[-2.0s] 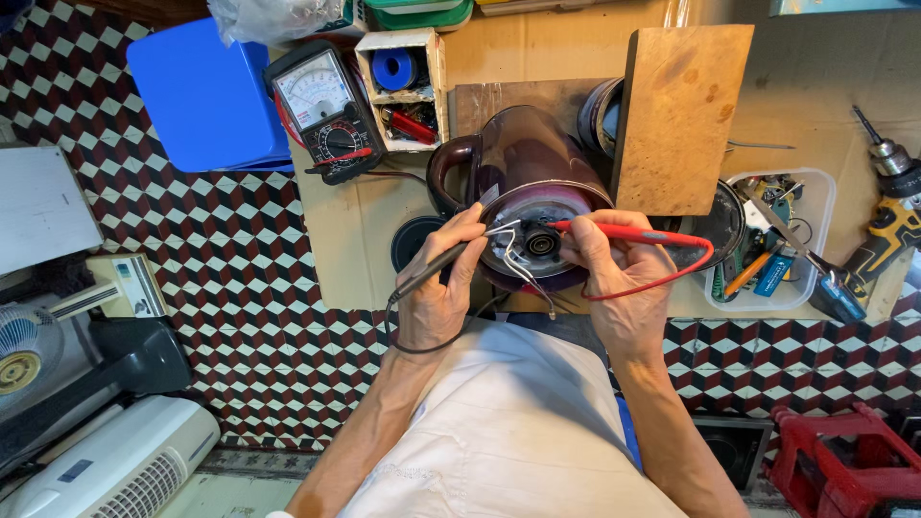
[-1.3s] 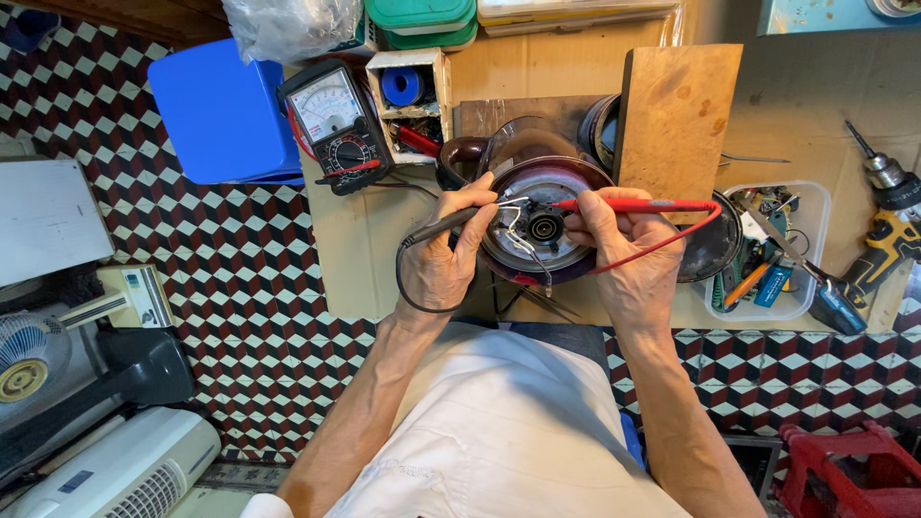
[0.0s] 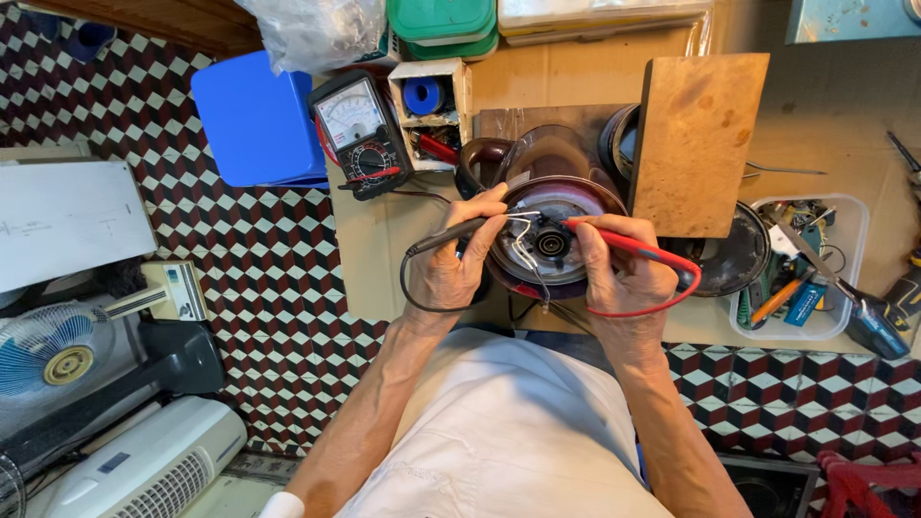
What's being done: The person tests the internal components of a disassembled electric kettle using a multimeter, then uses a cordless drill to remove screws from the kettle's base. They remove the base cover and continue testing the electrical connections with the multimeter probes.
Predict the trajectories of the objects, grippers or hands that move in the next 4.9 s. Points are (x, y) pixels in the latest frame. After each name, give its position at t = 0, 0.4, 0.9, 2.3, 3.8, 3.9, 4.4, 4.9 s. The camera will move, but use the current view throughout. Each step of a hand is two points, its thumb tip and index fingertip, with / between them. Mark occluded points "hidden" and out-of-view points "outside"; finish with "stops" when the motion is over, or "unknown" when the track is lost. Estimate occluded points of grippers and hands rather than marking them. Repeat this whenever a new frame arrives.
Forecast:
maroon electric kettle: (550, 214) (553, 212) (549, 212) (553, 238) (549, 204) (549, 204) (517, 222) (563, 224)
red multimeter probe: (619, 240) (617, 240) (633, 239) (617, 274) (610, 262) (611, 258) (640, 368) (847, 242)
black multimeter probe: (452, 233) (446, 232) (446, 224) (496, 201) (437, 205) (394, 229) (417, 250) (475, 253)
left hand: (499, 222)/(495, 205) (496, 219)/(494, 206) (493, 214)/(492, 201) (528, 216)/(525, 199) (472, 199)/(486, 191) (430, 216)/(446, 193) (435, 247)/(423, 200) (484, 255)/(474, 210)
right hand: (584, 234)/(591, 224) (581, 234)/(589, 223) (597, 226)/(603, 217) (583, 264)/(588, 254) (580, 254)/(589, 235) (580, 247)/(589, 230) (637, 348)/(613, 333) (815, 250)/(820, 238)

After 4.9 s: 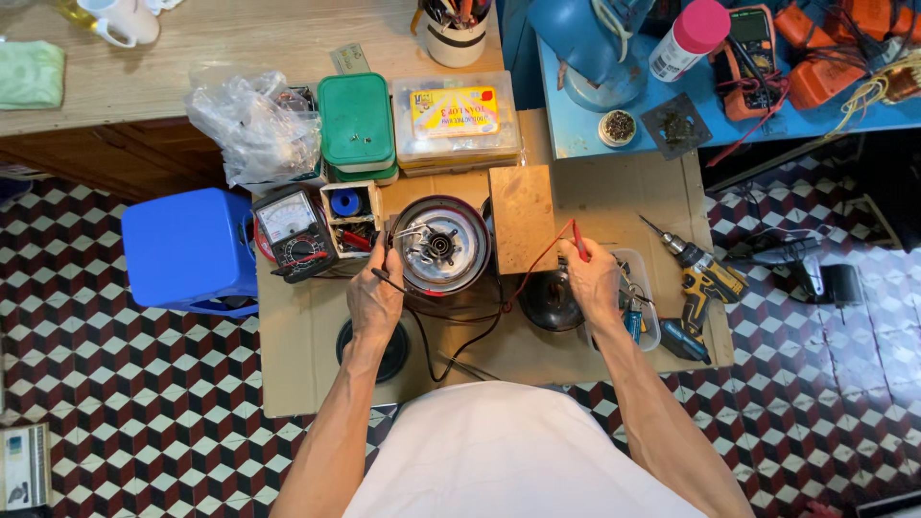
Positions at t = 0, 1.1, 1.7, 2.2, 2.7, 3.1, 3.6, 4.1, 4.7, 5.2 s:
maroon electric kettle: (439, 246) (434, 244) (435, 241) (433, 244) (431, 248) (434, 252) (475, 238) (445, 223) (512, 225) (513, 208)
red multimeter probe: (578, 240) (657, 320) (588, 307) (577, 279) (616, 229) (520, 218) (607, 218) (627, 217) (681, 240) (707, 227)
black multimeter probe: (386, 256) (382, 263) (380, 261) (377, 263) (376, 266) (378, 271) (424, 254) (389, 248) (461, 241) (463, 218)
rectangular wooden board: (522, 219) (626, 301) (633, 296) (627, 308) stops
black round kettle base cover: (551, 299) (551, 299) (551, 299) (547, 287) (598, 220) (598, 190) stops
round can with paper inside: (489, 227) (489, 227) (489, 227) (489, 227) (489, 227) (491, 227) (578, 219) (596, 218) (606, 215) (606, 215)
left hand: (392, 252)/(384, 231) (393, 248)/(387, 229) (395, 240)/(389, 218) (390, 246)/(382, 228) (386, 248)/(378, 230) (386, 257)/(378, 238) (428, 241)/(421, 222) (398, 231)/(392, 218) (465, 222)/(460, 205) (476, 202)/(463, 189)
right hand: (565, 243)/(571, 245) (640, 316)/(637, 320) (582, 306)/(591, 305) (578, 289)/(585, 287) (608, 233)/(631, 223) (516, 224)/(518, 229) (600, 226)/(600, 236) (619, 227)/(621, 235) (671, 224)/(652, 243) (689, 207)/(678, 213)

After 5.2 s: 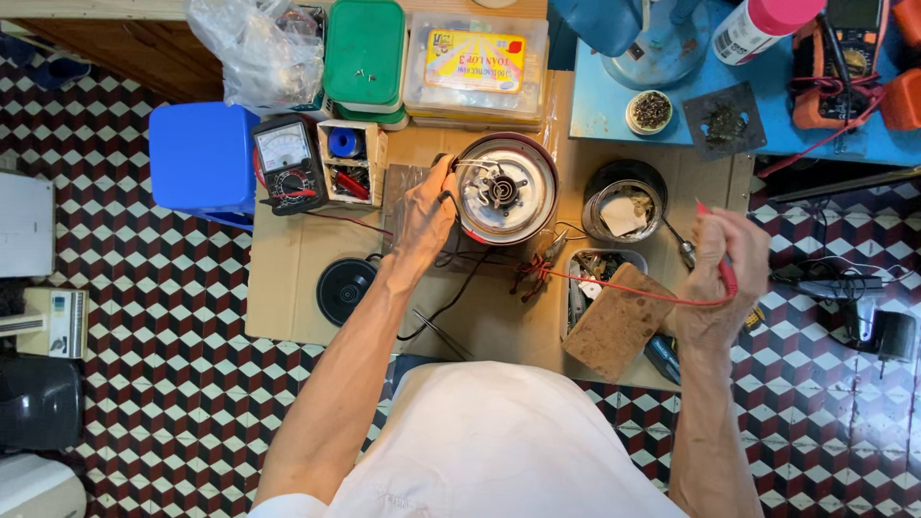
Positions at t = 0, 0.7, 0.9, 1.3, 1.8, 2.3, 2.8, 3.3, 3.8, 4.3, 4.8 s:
maroon electric kettle: (502, 189) (490, 202) (490, 199) (488, 202) (489, 203) (489, 203) (489, 203) (487, 201) (471, 194) (465, 196) (484, 201)
red multimeter probe: (719, 256) (556, 200) (550, 204) (539, 221) (534, 225) (534, 225) (536, 223) (537, 221) (522, 200) (499, 215) (536, 209)
black multimeter probe: (443, 191) (426, 198) (424, 197) (423, 205) (412, 274) (472, 265) (446, 245) (446, 246) (414, 233) (405, 240) (436, 245)
left hand: (455, 177)/(453, 157) (448, 176)/(451, 152) (445, 174)/(450, 152) (445, 176)/(448, 154) (431, 244)/(424, 232) (492, 240)/(488, 226) (479, 235)/(472, 222) (479, 234)/(471, 222) (452, 219)/(444, 212) (437, 227)/(428, 222) (472, 230)/(463, 219)
right hand: (702, 228)/(691, 230) (534, 191)/(533, 175) (527, 198)/(533, 186) (515, 212)/(519, 205) (511, 218)/(515, 208) (511, 219)/(515, 209) (511, 217)/(515, 208) (515, 212)/(521, 198) (496, 198)/(495, 185) (475, 213)/(477, 195) (513, 204)/(517, 191)

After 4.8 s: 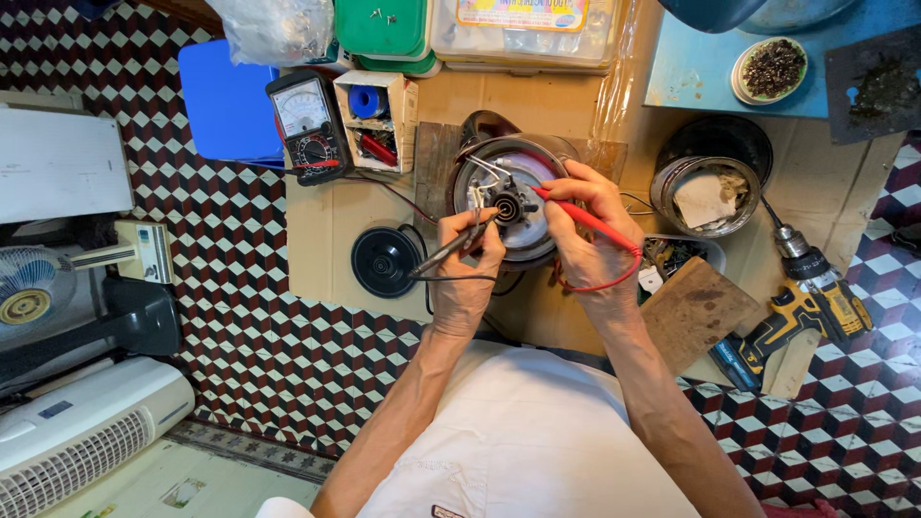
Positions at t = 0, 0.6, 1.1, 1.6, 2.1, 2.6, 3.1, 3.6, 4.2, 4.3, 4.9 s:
maroon electric kettle: (512, 197) (540, 188) (538, 180) (532, 182) (531, 183) (531, 185) stops
red multimeter probe: (581, 216) (630, 195) (625, 190) (612, 195) (612, 197) (615, 200) (613, 198) stops
black multimeter probe: (450, 248) (502, 241) (501, 239) (497, 244) (495, 246) (492, 243) (486, 245) (483, 246) (482, 243) (481, 240) (480, 235)
left hand: (497, 228)/(486, 213) (534, 217)/(522, 204) (530, 215)/(520, 198) (526, 216)/(514, 201) (524, 218)/(510, 205) (522, 217)/(508, 204) stops
right hand: (551, 205)/(557, 190) (592, 180)/(606, 172) (587, 178)/(598, 169) (577, 189)/(577, 175) (575, 192)/(571, 180) (580, 192)/(575, 182) (578, 194)/(571, 183) stops

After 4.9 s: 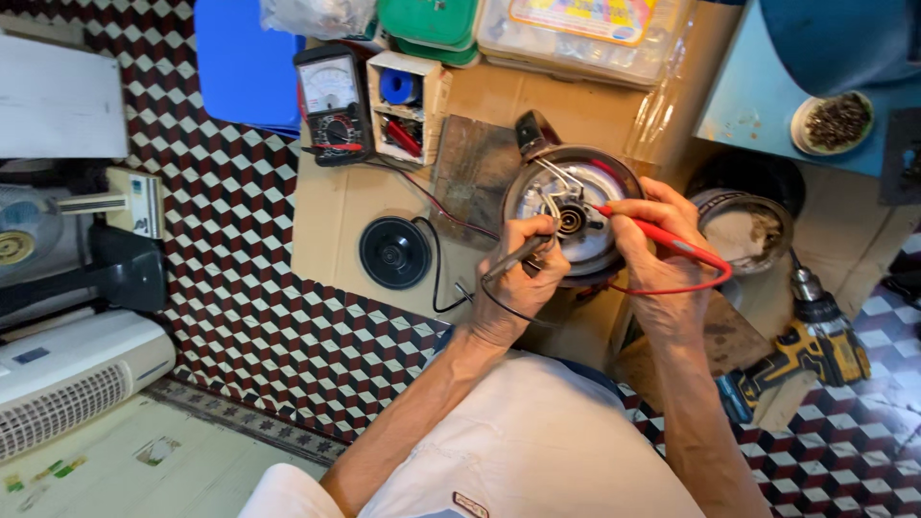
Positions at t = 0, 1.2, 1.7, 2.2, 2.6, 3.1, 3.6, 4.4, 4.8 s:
maroon electric kettle: (571, 213) (571, 213) (569, 214) (569, 213) (560, 211) (558, 213) (568, 207) (567, 205) (549, 192)
red multimeter probe: (658, 233) (658, 235) (653, 235) (652, 237) (633, 248) (629, 250) (649, 234) (611, 279) (578, 268)
black multimeter probe: (517, 256) (524, 253) (524, 255) (517, 259) (499, 265) (499, 265) (520, 262) (517, 259) (491, 240)
left hand: (557, 244)/(543, 226) (574, 246)/(560, 226) (566, 246)/(552, 230) (565, 246)/(551, 231) (548, 254)/(536, 237) (548, 255)/(535, 239) (564, 248)/(552, 232) (561, 246)/(545, 230) (539, 226)/(528, 213)
right hand: (621, 223)/(620, 209) (622, 227)/(620, 215) (618, 225)/(616, 211) (618, 225)/(613, 214) (603, 236)/(601, 220) (599, 234)/(601, 220) (614, 222)/(611, 210) (584, 244)/(586, 228) (563, 239)/(565, 220)

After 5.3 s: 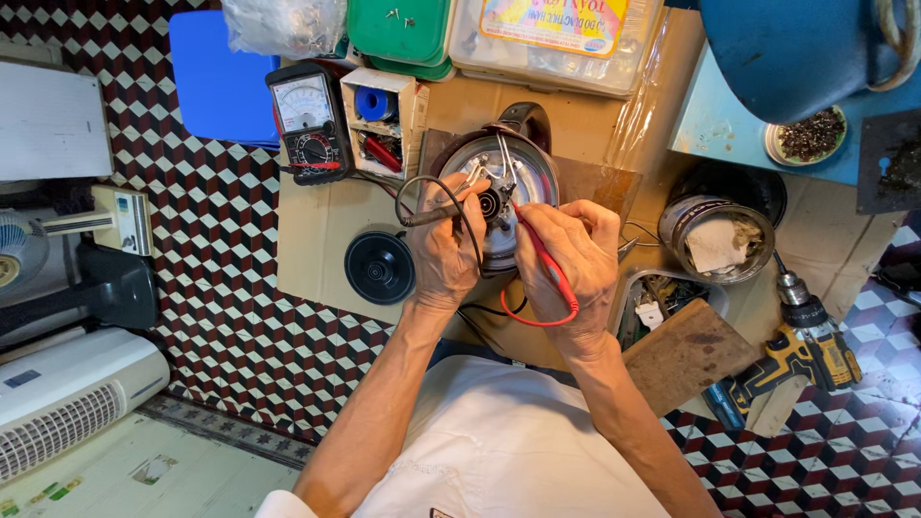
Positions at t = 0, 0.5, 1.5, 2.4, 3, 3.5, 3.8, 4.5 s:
red multimeter probe: (544, 258) (550, 254) (533, 274) (563, 257) stops
black multimeter probe: (440, 211) (438, 210) (443, 213) (451, 217) (453, 221) stops
left hand: (472, 197)/(480, 184) (471, 196)/(477, 185) (475, 197)/(484, 184) (482, 201)/(489, 189) (484, 205)/(490, 192) stops
right hand: (519, 222)/(524, 205) (520, 224)/(520, 212) (513, 233)/(510, 218) (529, 234)/(532, 218) (535, 234)/(539, 219) stops

